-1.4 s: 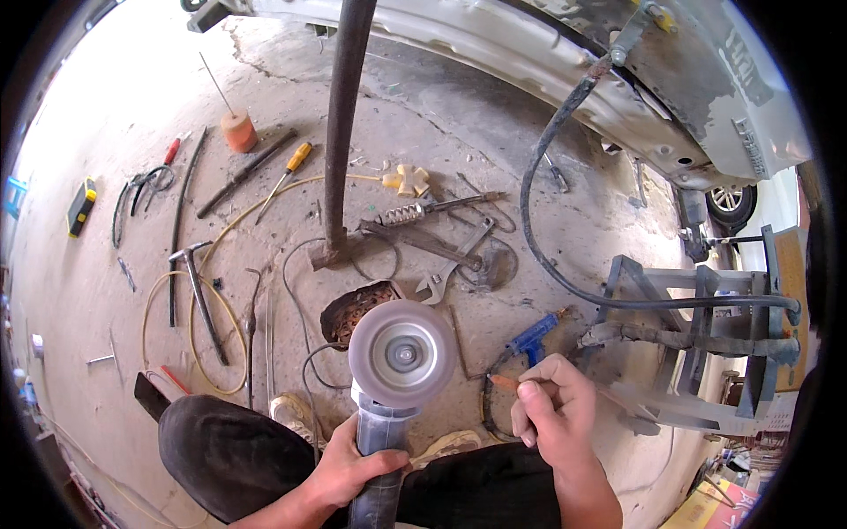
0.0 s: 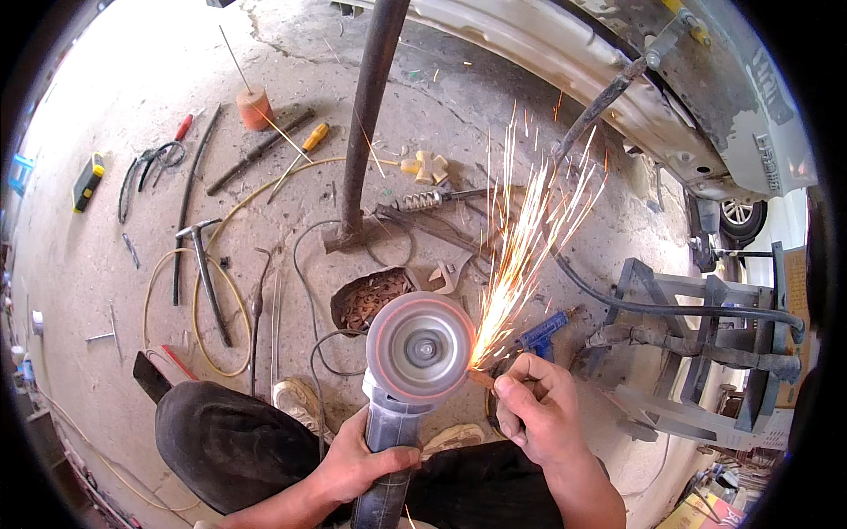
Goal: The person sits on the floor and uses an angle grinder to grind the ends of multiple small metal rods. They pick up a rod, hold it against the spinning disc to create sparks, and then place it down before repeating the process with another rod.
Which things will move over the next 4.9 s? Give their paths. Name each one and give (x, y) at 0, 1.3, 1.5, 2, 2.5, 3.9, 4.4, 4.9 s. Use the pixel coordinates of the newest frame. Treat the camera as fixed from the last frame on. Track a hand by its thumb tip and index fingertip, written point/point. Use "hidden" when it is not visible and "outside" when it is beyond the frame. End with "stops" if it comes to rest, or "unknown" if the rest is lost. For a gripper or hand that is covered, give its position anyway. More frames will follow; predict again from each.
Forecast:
right hand: (500, 378)/(508, 394) (504, 377)/(503, 374) (503, 377)/(500, 376) (498, 376)/(496, 376) (496, 377)/(492, 375) (506, 371)/(511, 373) (497, 375)/(508, 381) (494, 374)/(506, 378)

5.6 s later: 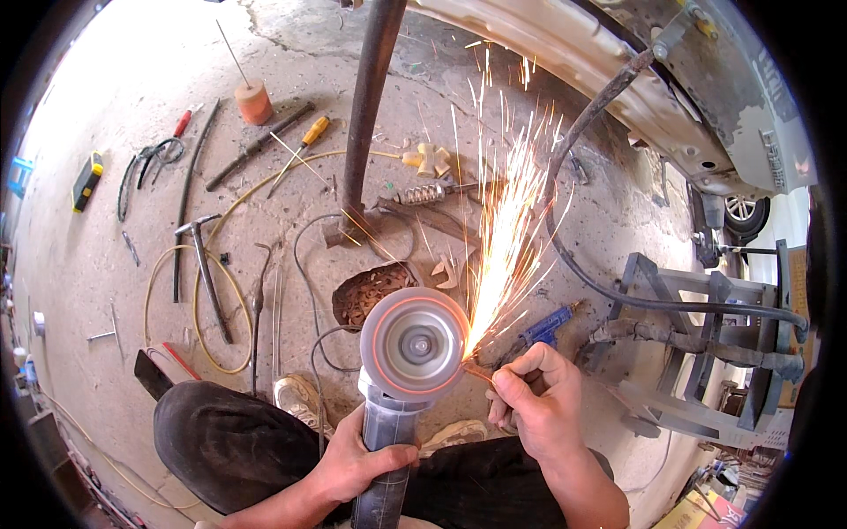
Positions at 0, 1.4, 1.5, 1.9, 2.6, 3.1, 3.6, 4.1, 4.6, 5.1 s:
small copper-colored metal rod: (483, 376) (498, 363) (498, 363) (498, 367) (519, 361) (514, 371) (499, 363) (493, 368) (492, 372) (514, 368)
right hand: (500, 373)/(509, 381) (519, 366)/(527, 364) (519, 366)/(527, 364) (518, 370)/(525, 368) (537, 364)/(540, 361) (529, 378)/(536, 362) (522, 370)/(523, 358) (514, 379)/(515, 364) (518, 377)/(519, 366) (532, 380)/(533, 364)

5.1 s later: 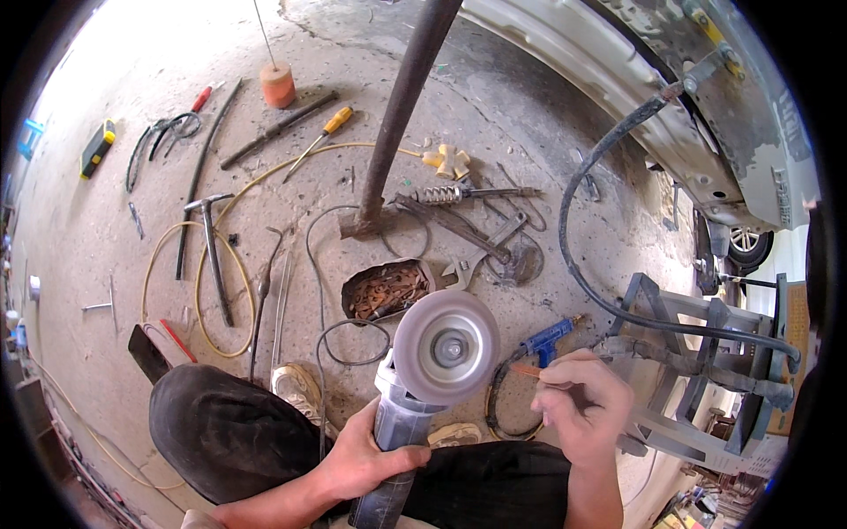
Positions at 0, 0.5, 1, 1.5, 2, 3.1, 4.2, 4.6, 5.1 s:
small copper-colored metal rod: (531, 372) (518, 368) (514, 369) (507, 369) (510, 378) (514, 368) (527, 370) (518, 364) (515, 360)
right hand: (547, 384)/(549, 369) (537, 372)/(535, 361) (528, 376)/(532, 367) (525, 384)/(526, 376) (531, 388)/(533, 376) (532, 377)/(525, 375) (543, 373)/(549, 355) (540, 358)/(544, 351) (534, 354)/(538, 350)

